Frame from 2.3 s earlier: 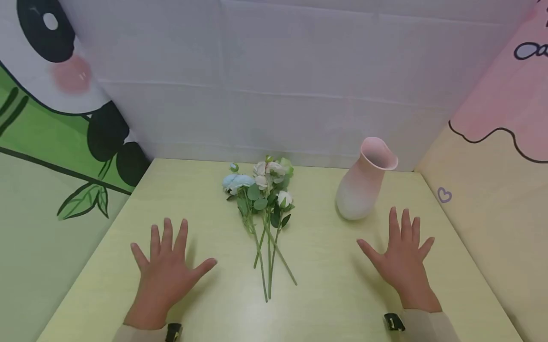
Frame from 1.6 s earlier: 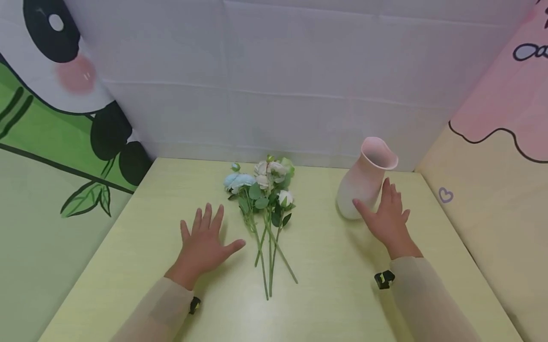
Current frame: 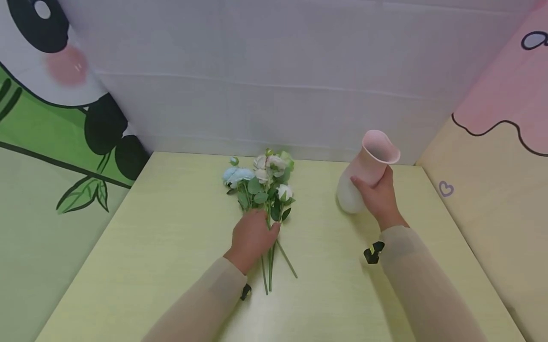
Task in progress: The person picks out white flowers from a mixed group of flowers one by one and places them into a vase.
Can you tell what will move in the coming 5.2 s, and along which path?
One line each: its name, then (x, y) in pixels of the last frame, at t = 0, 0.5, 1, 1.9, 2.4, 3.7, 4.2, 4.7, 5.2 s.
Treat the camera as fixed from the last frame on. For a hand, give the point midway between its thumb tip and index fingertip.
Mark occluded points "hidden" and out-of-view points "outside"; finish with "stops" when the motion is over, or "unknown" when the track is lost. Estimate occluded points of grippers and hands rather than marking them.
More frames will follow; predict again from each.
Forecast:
white multi-bloom flower sprig: (265, 204) (265, 202) (268, 204) (272, 206) (275, 205) (287, 166) (299, 122) (303, 92) (312, 75)
left hand: (266, 222) (261, 224) (263, 220) (267, 212) (268, 211) (283, 178) (296, 129) (300, 100) (311, 80)

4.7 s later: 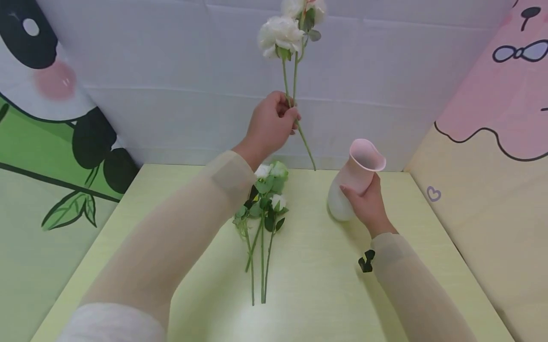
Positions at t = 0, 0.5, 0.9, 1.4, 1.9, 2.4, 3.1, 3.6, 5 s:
white multi-bloom flower sprig: (292, 103) (299, 87) (317, 88) (341, 84) (368, 86) (368, 106) (363, 126) (362, 136) (358, 145)
left hand: (289, 110) (300, 91) (315, 91) (338, 90) (363, 95) (359, 116) (354, 134) (349, 145) (344, 155)

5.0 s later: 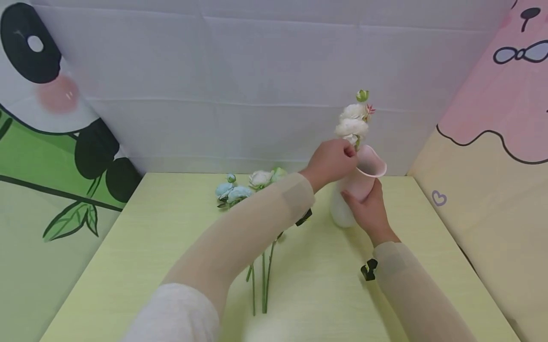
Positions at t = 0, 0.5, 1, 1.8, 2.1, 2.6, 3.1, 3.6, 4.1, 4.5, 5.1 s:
small white rose with dark leaves: (273, 245) (273, 245) (273, 245) (273, 245) (273, 245) (273, 245) (273, 245) (272, 240) (276, 240) (276, 236) (277, 222)
left hand: (342, 160) (329, 153) (302, 162) (267, 190) (259, 205) (251, 215) (264, 228) (265, 242) (267, 246) (265, 246) (272, 224)

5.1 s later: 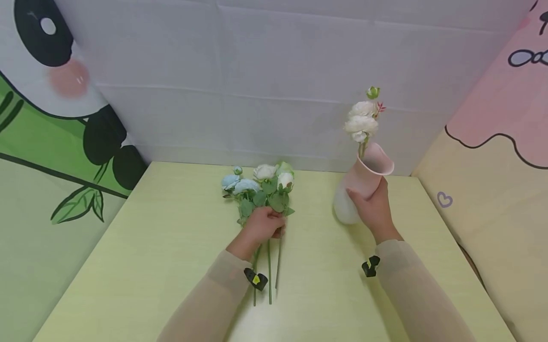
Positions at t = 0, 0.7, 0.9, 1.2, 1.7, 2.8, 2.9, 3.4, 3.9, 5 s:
small white rose with dark leaves: (282, 217) (288, 193) (291, 186) (300, 172) (317, 150) (374, 92) (378, 90) (387, 94) (392, 97) (383, 152)
left hand: (277, 219) (284, 194) (287, 187) (296, 176) (312, 155) (367, 102) (371, 101) (381, 103) (387, 105) (372, 156)

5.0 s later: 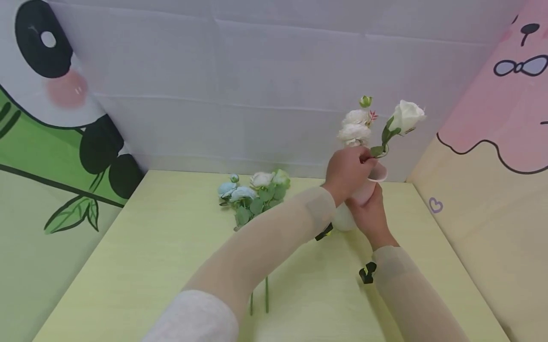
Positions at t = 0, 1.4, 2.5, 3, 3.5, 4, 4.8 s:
small white rose with dark leaves: (376, 158) (370, 175) stops
large white rose with light green leaves: (265, 207) (265, 207) (265, 207) (265, 207) (265, 207) (265, 207) (260, 219)
left hand: (366, 162) (337, 139) (260, 190) (261, 218) (258, 221) stops

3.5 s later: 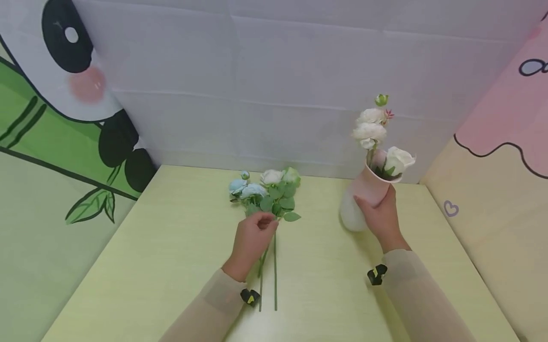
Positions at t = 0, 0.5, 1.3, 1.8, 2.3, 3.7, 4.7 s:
large white rose with light green leaves: (275, 216) (275, 216) (276, 215) (274, 213) (277, 207) (291, 185) (299, 169)
left hand: (269, 219) (270, 221) (268, 222) (266, 219) (269, 215) (285, 183) (292, 169)

